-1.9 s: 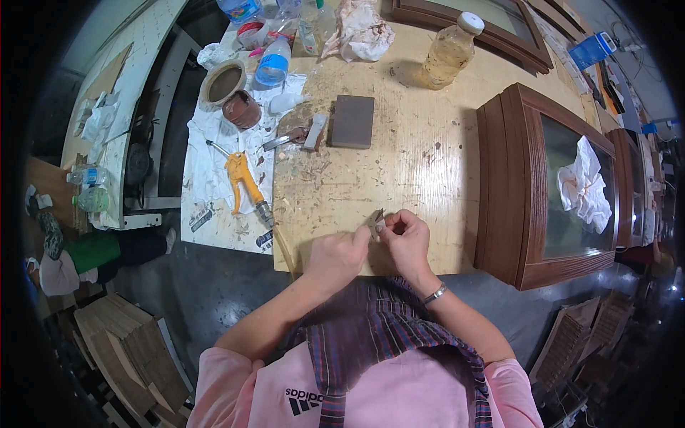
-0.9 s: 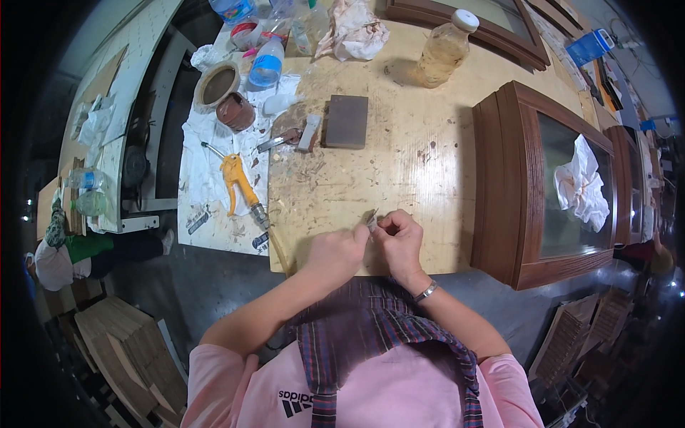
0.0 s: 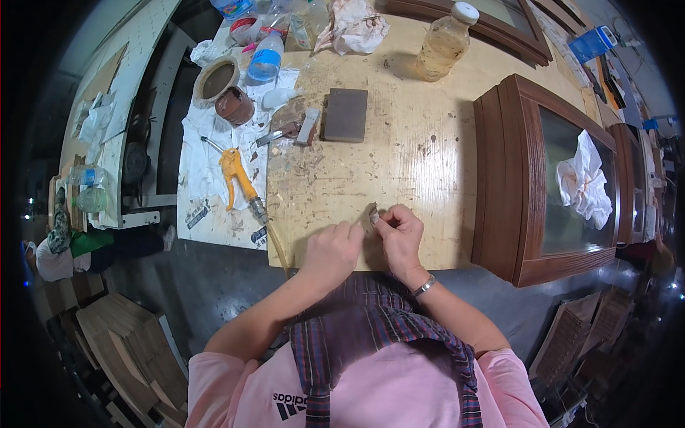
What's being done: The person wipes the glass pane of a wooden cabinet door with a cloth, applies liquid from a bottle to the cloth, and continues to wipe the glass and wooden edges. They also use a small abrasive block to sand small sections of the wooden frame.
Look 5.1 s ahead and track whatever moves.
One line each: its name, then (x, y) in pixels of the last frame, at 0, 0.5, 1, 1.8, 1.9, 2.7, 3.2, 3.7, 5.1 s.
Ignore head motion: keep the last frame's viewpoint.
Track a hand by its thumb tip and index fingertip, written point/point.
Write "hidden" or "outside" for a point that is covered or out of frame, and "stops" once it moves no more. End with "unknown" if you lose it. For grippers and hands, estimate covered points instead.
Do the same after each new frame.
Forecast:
thin dark metal blade: (366, 215) (368, 213) (373, 205) (366, 213) (366, 213) (356, 244) hidden hidden (344, 239)
small grey abrasive block: (375, 216) (375, 216) (377, 215) (375, 214) (374, 214) (374, 218) (373, 222) (376, 246) (425, 243)
left hand: (356, 238)/(353, 238) (358, 236)/(358, 235) (360, 228)/(358, 227) (359, 233)/(355, 234) (358, 233)/(355, 235) (348, 263)/(342, 266) (353, 237)/(358, 204) (363, 254)/(363, 236) (415, 252)/(427, 224)
right hand: (375, 218)/(381, 225) (376, 221)/(381, 224) (373, 219)/(380, 222) (375, 218)/(383, 223) (375, 218)/(383, 222) (378, 215)/(384, 224) (389, 227)/(391, 232) (387, 245)/(392, 244) (429, 242)/(430, 236)

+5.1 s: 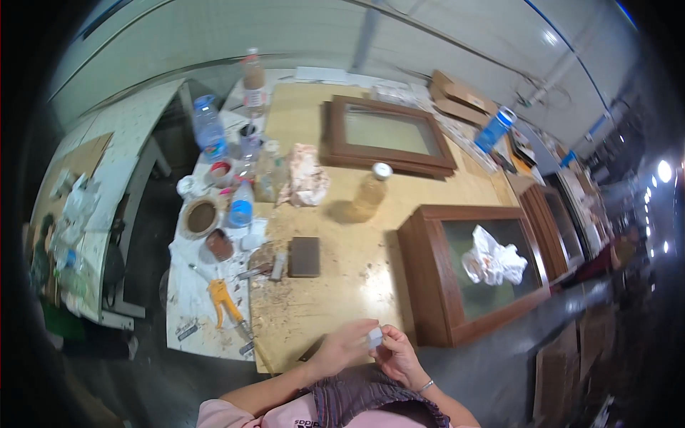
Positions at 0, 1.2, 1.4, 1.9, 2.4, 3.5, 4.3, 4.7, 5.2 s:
small grey abrasive block: (375, 338) (212, 245) (214, 244) (218, 241) (216, 244) (210, 251) (302, 235) (404, 214) (412, 209)
white cloth: (492, 260) (489, 251) (489, 251) (489, 251) (490, 252) (490, 251) (501, 249) (467, 269) (466, 269)
left hand: (369, 345)/(373, 325) (210, 249)/(210, 239) (211, 250)/(213, 242) (213, 250)/(214, 242) (212, 247)/(214, 242) (213, 257)/(209, 253) (289, 233)/(299, 228) (397, 218)/(408, 205) (405, 209)/(415, 202)
right hand: (377, 336)/(377, 332) (475, 250)/(486, 241) (476, 250)/(487, 240) (476, 251)/(487, 240) (476, 251)/(487, 241) (478, 250)/(489, 241) (516, 240)/(506, 229) (468, 272)/(474, 261) (467, 274)/(474, 262)

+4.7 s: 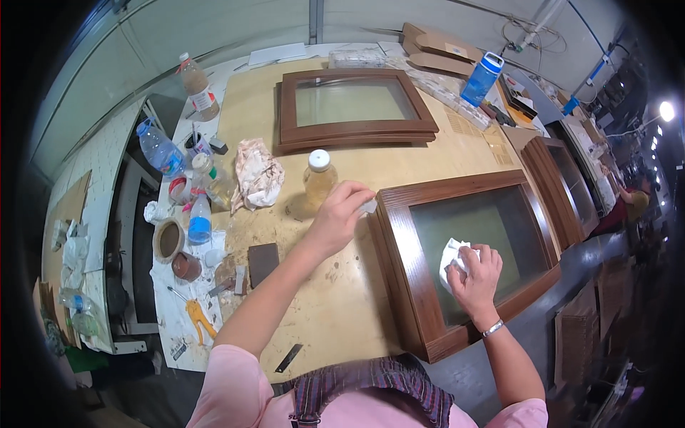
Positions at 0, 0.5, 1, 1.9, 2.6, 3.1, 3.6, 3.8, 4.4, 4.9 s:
small grey abrasive block: (368, 205) (379, 197) (398, 252) (400, 313) (452, 288) (462, 291) (464, 292) (463, 291) (463, 290) (458, 290)
white cloth: (455, 262) (455, 262) (455, 261) (423, 339) (429, 327) (435, 332) (438, 331) (437, 331) (435, 331) (431, 329)
brown-stained rag: (256, 175) (256, 175) (256, 175) (256, 175) (256, 175) (264, 187) (319, 227) (322, 226) (318, 237) (318, 230)
left hand: (360, 211)/(371, 195) (371, 198)/(382, 188) (387, 255)/(401, 244) (387, 307)/(405, 298) (285, 201)/(284, 194) (265, 187)/(265, 188) (370, 225)/(372, 208) (368, 222)/(378, 203) (362, 244)/(367, 234) (366, 220)/(365, 212)
right hand: (456, 267)/(463, 253) (456, 269)/(464, 253) (456, 266)/(464, 252) (404, 326)/(395, 300) (450, 301)/(450, 279) (459, 301)/(457, 284) (463, 298)/(462, 281) (462, 299)/(460, 283) (460, 302)/(459, 283) (457, 301)/(455, 281)

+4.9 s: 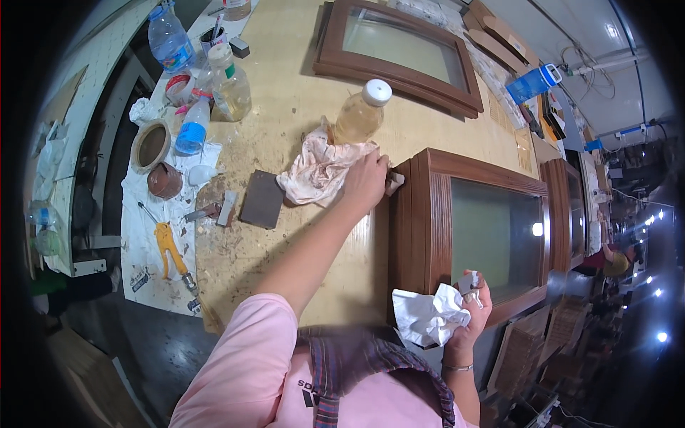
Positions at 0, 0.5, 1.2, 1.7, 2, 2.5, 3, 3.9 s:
small grey abrasive block: (468, 282) (465, 280) (467, 280) (449, 307) (483, 300) (486, 288) (480, 287) (453, 123)
white cloth: (430, 315) (428, 311) (428, 311) (425, 348) (475, 335) (442, 255) (425, 173) (404, 133)
brown-stained rag: (323, 169) (320, 167) (303, 86) stops
left hand: (383, 174)/(384, 166) (383, 172)/(382, 168) (397, 156)/(403, 130) (446, 309)/(457, 290) (481, 319)/(470, 279) (432, 270)/(444, 249) (420, 184)/(418, 168) (408, 134)/(390, 134)
right hand: (466, 294)/(466, 272) (463, 291)/(465, 268) (462, 292)/(467, 275) (455, 322)/(441, 293) (490, 315)/(475, 287) (488, 299)/(486, 277) (479, 298)/(479, 278) (454, 130)/(456, 126)

